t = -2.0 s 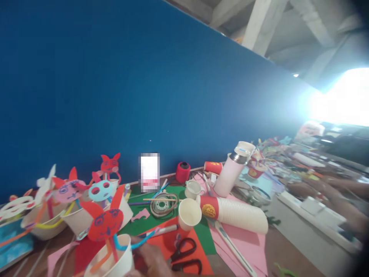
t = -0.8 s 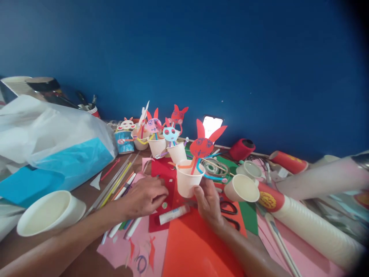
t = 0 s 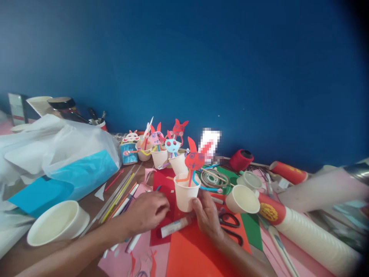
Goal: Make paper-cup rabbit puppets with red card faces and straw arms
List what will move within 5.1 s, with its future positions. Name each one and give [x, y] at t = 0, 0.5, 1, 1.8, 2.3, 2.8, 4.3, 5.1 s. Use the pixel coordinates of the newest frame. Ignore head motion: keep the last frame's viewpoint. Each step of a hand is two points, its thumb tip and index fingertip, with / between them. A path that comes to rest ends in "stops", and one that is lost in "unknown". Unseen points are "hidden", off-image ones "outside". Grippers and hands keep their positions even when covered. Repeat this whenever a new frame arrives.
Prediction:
paper-cup rabbit puppet with red face: [187, 191] [185, 190] [185, 192] stops
small pink paper cutout: [162, 194] [159, 182] stops
left hand: [165, 207]/[166, 212] [160, 181]/[159, 184] [165, 182]/[162, 182] [163, 180]/[161, 183] [163, 185]/[161, 186] [163, 186]/[162, 184] [165, 187]/[164, 184] [164, 182]/[163, 180]

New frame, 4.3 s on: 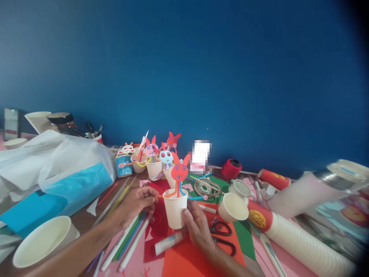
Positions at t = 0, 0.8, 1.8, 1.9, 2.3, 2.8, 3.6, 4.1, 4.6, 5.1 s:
paper-cup rabbit puppet with red face: [176, 206] [177, 206] [175, 207] [175, 206] [175, 207] [175, 207] [174, 202] [170, 201] [168, 198] [171, 197]
small pink paper cutout: [156, 198] [156, 195] [157, 197] [157, 197] [154, 196] [157, 193] [146, 181] hidden hidden hidden
left hand: [159, 199]/[158, 197] [158, 194]/[158, 192] [160, 196]/[157, 197] [160, 196]/[157, 197] [159, 195]/[156, 195] [157, 192]/[160, 194] [147, 182]/[150, 185] [162, 204]/[165, 210] [165, 208]/[171, 212] [167, 212]/[175, 216]
right hand: [184, 209]/[180, 197] [184, 209]/[181, 198] [183, 210]/[180, 198] [183, 210]/[180, 198] [183, 211]/[181, 196] [183, 210]/[181, 196] [179, 208]/[183, 190] [180, 207]/[178, 194] [179, 225]/[176, 225] [166, 255]/[167, 252]

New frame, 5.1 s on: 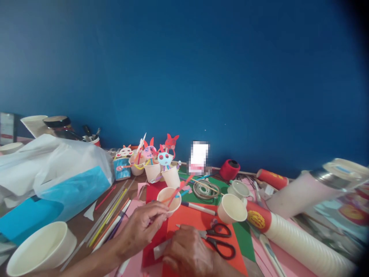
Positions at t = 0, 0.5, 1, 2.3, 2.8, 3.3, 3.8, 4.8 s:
white glue stick: [161, 249] [161, 249] [161, 249] [161, 249] [161, 249] [171, 252] [169, 250] [182, 249]
left hand: [165, 215]/[173, 219] [164, 209]/[172, 213] [163, 209]/[169, 213] [157, 200]/[159, 203] [157, 202]/[160, 205] [158, 205]/[162, 206] [157, 202]/[159, 205] [169, 234]/[172, 238]
right hand: [165, 259]/[166, 256] [165, 254]/[168, 255] [165, 250]/[166, 248] [162, 254]/[165, 248] [175, 244]/[177, 235] [173, 259]/[177, 239] [173, 253]/[177, 239] [189, 244]/[182, 237]

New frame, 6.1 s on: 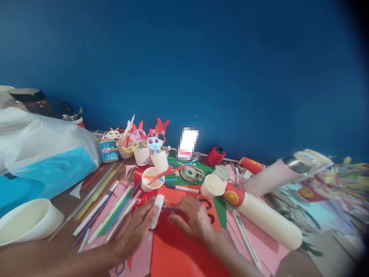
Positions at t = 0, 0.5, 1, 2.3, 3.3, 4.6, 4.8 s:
white glue stick: [157, 211] [159, 216] [159, 213] [159, 212] [177, 213] [173, 222] [174, 220]
left hand: [159, 207]/[166, 213] [163, 219]/[168, 205] [163, 214]/[169, 215] [164, 213]/[169, 211] [161, 203]/[163, 210] [160, 202]/[173, 203] [160, 203]/[171, 196]
right hand: [171, 220]/[170, 212] [162, 227]/[161, 227] [174, 211]/[172, 229] [172, 214]/[172, 226] [185, 215]/[184, 206] [178, 229]/[173, 216] [179, 226]/[174, 213]

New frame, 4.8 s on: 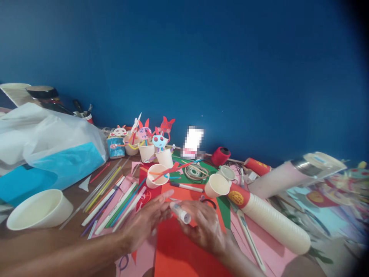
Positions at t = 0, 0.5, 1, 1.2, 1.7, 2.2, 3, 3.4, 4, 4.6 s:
white glue stick: [180, 213] [180, 213] [180, 213] [179, 214] [181, 212] [179, 213] [179, 212] [180, 211] [178, 214] [186, 199]
left hand: [165, 198]/[175, 193] [166, 201]/[176, 195] [164, 200]/[174, 197] [166, 203]/[176, 198] [164, 200]/[175, 198] [162, 197]/[177, 198] [157, 192]/[174, 199] [160, 195]/[177, 199] [157, 190]/[174, 196] [166, 199]/[177, 200]
right hand: [184, 221]/[179, 208] [182, 220]/[178, 208] [183, 218]/[178, 209] [182, 219]/[178, 209] [184, 217]/[180, 208] [182, 220]/[177, 211] [182, 219]/[178, 209] [182, 217]/[179, 208] [183, 219]/[178, 210] [194, 195]/[192, 196]

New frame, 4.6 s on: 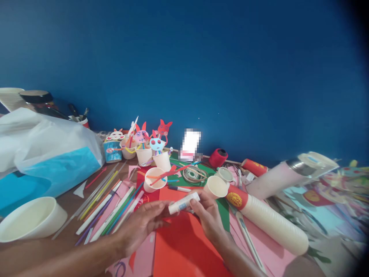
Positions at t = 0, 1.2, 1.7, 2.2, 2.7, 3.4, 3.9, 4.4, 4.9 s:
white glue stick: [184, 203] [165, 210] [163, 209] [163, 207] [161, 204] [169, 215] [171, 221] [172, 217] [170, 219]
left hand: [164, 203]/[175, 203] [166, 220]/[172, 227] [165, 220]/[171, 228] [164, 218]/[171, 226] [163, 219]/[168, 225] [163, 233]/[165, 243] [164, 240]/[164, 249] [166, 237]/[164, 245] [165, 234]/[159, 241]
right hand: [191, 198]/[190, 199] [167, 225]/[172, 218] [169, 226]/[165, 222] [172, 220]/[163, 220] [177, 215]/[174, 215] [179, 208]/[175, 202] [174, 225]/[175, 214] [183, 218]/[178, 210] [177, 221]/[174, 219]

